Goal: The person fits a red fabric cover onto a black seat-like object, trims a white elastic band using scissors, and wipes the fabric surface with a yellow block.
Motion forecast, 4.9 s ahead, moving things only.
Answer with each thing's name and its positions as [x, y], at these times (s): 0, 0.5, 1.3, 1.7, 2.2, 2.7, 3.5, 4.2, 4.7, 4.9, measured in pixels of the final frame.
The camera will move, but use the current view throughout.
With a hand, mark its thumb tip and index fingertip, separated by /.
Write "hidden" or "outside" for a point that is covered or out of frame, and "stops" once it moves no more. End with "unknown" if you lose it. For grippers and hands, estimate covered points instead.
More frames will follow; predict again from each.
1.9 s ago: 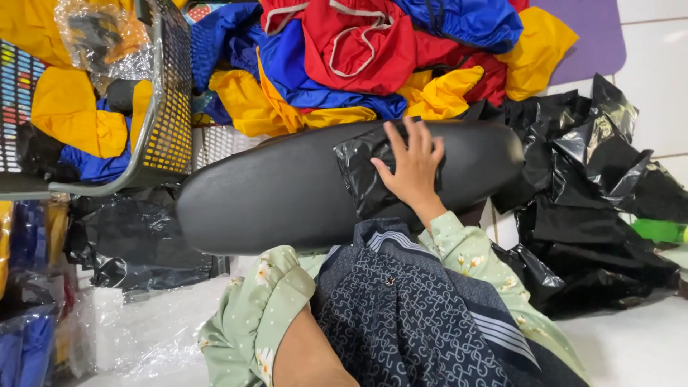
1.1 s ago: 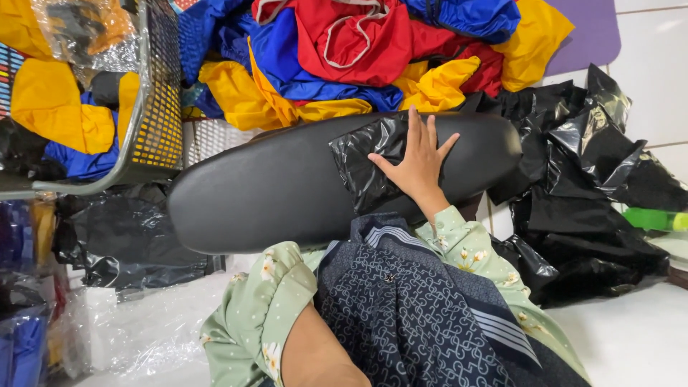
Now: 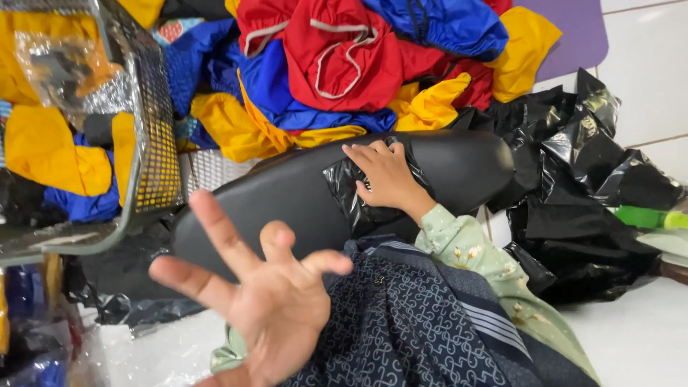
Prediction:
black plastic package: [376, 185] [422, 232] [595, 165] [625, 181] stops
red fabric cover with white elastic: [342, 59] [342, 59] [342, 59] [342, 59] [347, 107] [354, 173] [474, 281] [377, 289] [354, 307] [335, 301]
left hand: [206, 384]/[159, 265] [307, 254]/[212, 229] [269, 221]/[226, 214] [322, 220]/[309, 208] [323, 220]/[312, 205] [366, 226]/[365, 218] [251, 262]/[276, 243] [279, 253]/[286, 279] [208, 268]/[230, 289] [141, 285]/[163, 310]
right hand: [358, 183]/[345, 147] [398, 204]/[405, 179] [596, 173]/[636, 187] [346, 121]/[349, 98] [361, 197]/[356, 202] [429, 236]/[429, 230] outside [394, 238]/[399, 237] [432, 240]/[440, 243] [445, 235]/[442, 231]

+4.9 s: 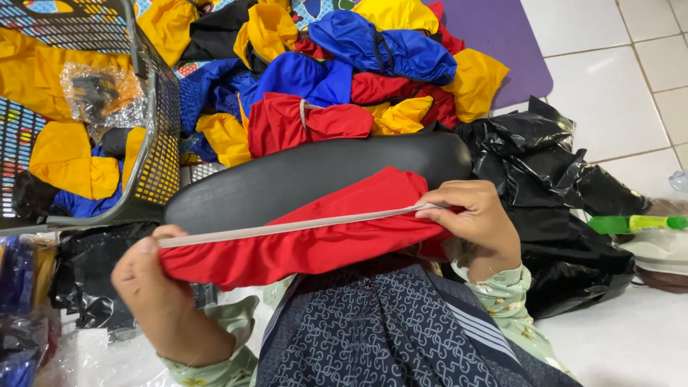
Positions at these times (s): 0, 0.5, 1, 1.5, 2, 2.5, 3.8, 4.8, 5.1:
red fabric cover with white elastic: [317, 231] [313, 235] [367, 223] [360, 221] [356, 221] [356, 216] [326, 213] [339, 204] [365, 214]
left hand: [155, 247]/[169, 272] [140, 244]/[174, 240] [361, 236]/[366, 206] [371, 232]/[383, 231] [348, 225]/[367, 218] [305, 210]/[325, 207] [182, 207]/[200, 204] [300, 251]/[295, 252] [244, 260]/[234, 267]
right hand: [418, 212]/[415, 208] [425, 206]/[416, 207] [385, 218]/[365, 233] [367, 236]/[378, 225] [386, 221]/[387, 220] [394, 216]/[399, 217] [461, 168]/[448, 183] [458, 164]/[440, 150] [489, 172]/[505, 137]

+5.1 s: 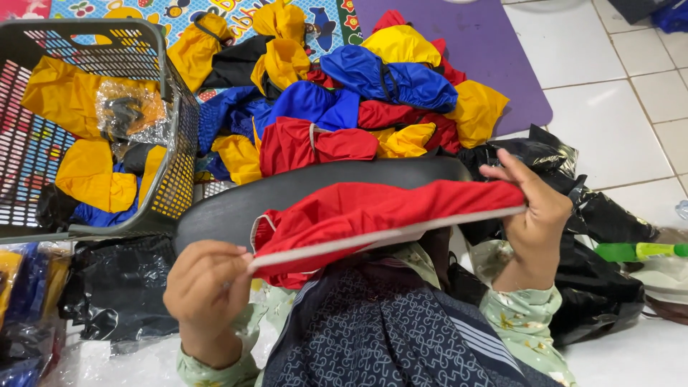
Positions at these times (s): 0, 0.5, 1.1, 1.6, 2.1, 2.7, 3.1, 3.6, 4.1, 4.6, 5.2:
red fabric cover with white elastic: [371, 220] [352, 233] [357, 216] [340, 214] [311, 215] [342, 235] [347, 231] [343, 242] [347, 242] [329, 240] [357, 235]
left hand: [256, 261]/[247, 268] [238, 227]/[241, 234] [232, 219]/[235, 226] [356, 243]/[350, 215] [204, 324]/[177, 325] [222, 247]/[205, 248] [234, 269]/[229, 275] [155, 283]/[153, 315] [128, 269]/[137, 274] [107, 361]/[91, 338] [250, 246]/[242, 242]
right hand: [489, 185]/[503, 153] [456, 217]/[445, 227] [500, 156]/[483, 161] [332, 258]/[331, 247] [462, 149]/[459, 145] [428, 179]/[425, 179] [481, 159]/[470, 173] [533, 159]/[525, 176] [556, 156]/[538, 162] [567, 231]/[544, 202] [464, 182]/[454, 188]

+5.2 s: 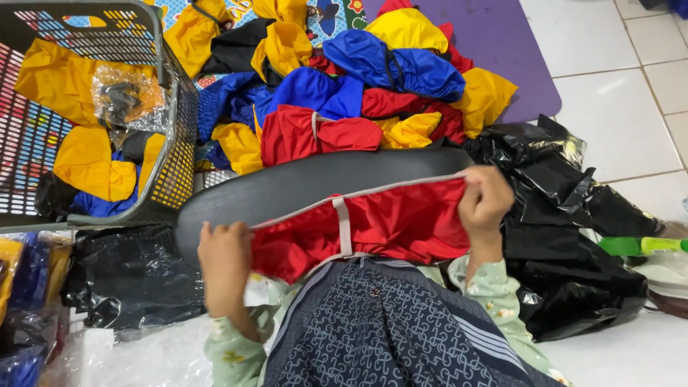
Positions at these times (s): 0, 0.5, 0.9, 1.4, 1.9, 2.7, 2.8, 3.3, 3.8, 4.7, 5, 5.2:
red fabric cover with white elastic: [360, 226] [364, 233] [363, 223] [369, 213] [368, 211] [322, 208] [307, 215] [309, 213] [311, 212] [312, 207] stops
black-handled scissors: hidden hidden hidden hidden hidden [497, 232] [514, 201] [381, 242] stops
left hand: [251, 237]/[244, 232] [358, 233]/[359, 223] [342, 218]/[344, 214] [321, 218]/[327, 192] [324, 218]/[330, 191] [275, 222]/[269, 208] [290, 219]/[281, 204] [340, 230]/[331, 205] [345, 231]/[335, 208] [345, 230]/[338, 208] stops
right hand: [471, 173]/[460, 179] [475, 187]/[469, 190] [473, 210]/[475, 205] [433, 233]/[432, 233] [431, 251]/[429, 249] [489, 248]/[496, 238] [506, 218]/[519, 207] [376, 257]/[384, 228] [380, 254]/[383, 228] [374, 254]/[381, 225] stops

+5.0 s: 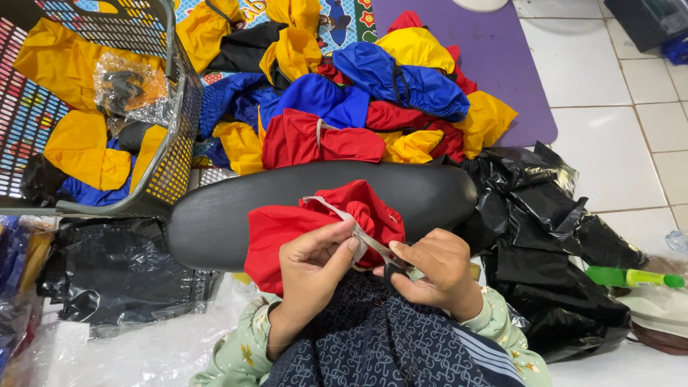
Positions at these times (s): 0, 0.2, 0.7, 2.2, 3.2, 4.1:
red fabric cover with white elastic: [323, 218] [323, 218] [322, 217] [323, 219] [326, 219] [340, 245]
black-handled scissors: [385, 255] [385, 255] [383, 256] [385, 257] [446, 213] [455, 215]
left hand: [356, 244]/[352, 222] [357, 245]/[352, 223] [356, 243]/[351, 221] [357, 244]/[351, 217] [351, 249]/[355, 225] [363, 314]/[381, 314]
right hand: [376, 268]/[392, 244] [375, 269]/[392, 242] [376, 266]/[389, 243] [377, 275]/[392, 245] [415, 229]/[426, 198] [414, 214]/[433, 205]

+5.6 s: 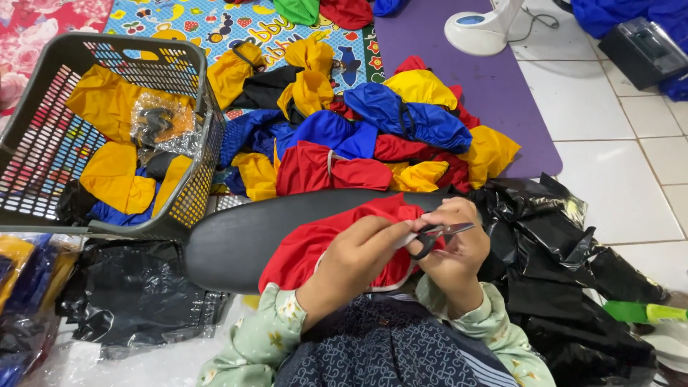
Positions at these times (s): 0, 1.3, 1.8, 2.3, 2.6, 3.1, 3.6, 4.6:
red fabric cover with white elastic: [333, 239] [283, 234] [265, 256] [377, 228] [391, 232] [329, 239] [332, 244] [335, 240]
black-handled scissors: [439, 233] [356, 228] [442, 217] [568, 201] [562, 188] [435, 175] [519, 251] hidden
left hand: [403, 237]/[416, 223] [278, 286]/[251, 290] [270, 289]/[240, 296] [216, 226]/[217, 229] [222, 227]/[233, 245] [200, 214]/[196, 221] [227, 227]/[217, 217] [353, 283]/[361, 286]
right hand: [403, 228]/[424, 220] [337, 238]/[348, 213] [313, 305]/[300, 292] [538, 210]/[555, 198] [543, 195]/[552, 180] [430, 189]/[428, 164] [511, 262]/[524, 254] [466, 273]/[458, 276]

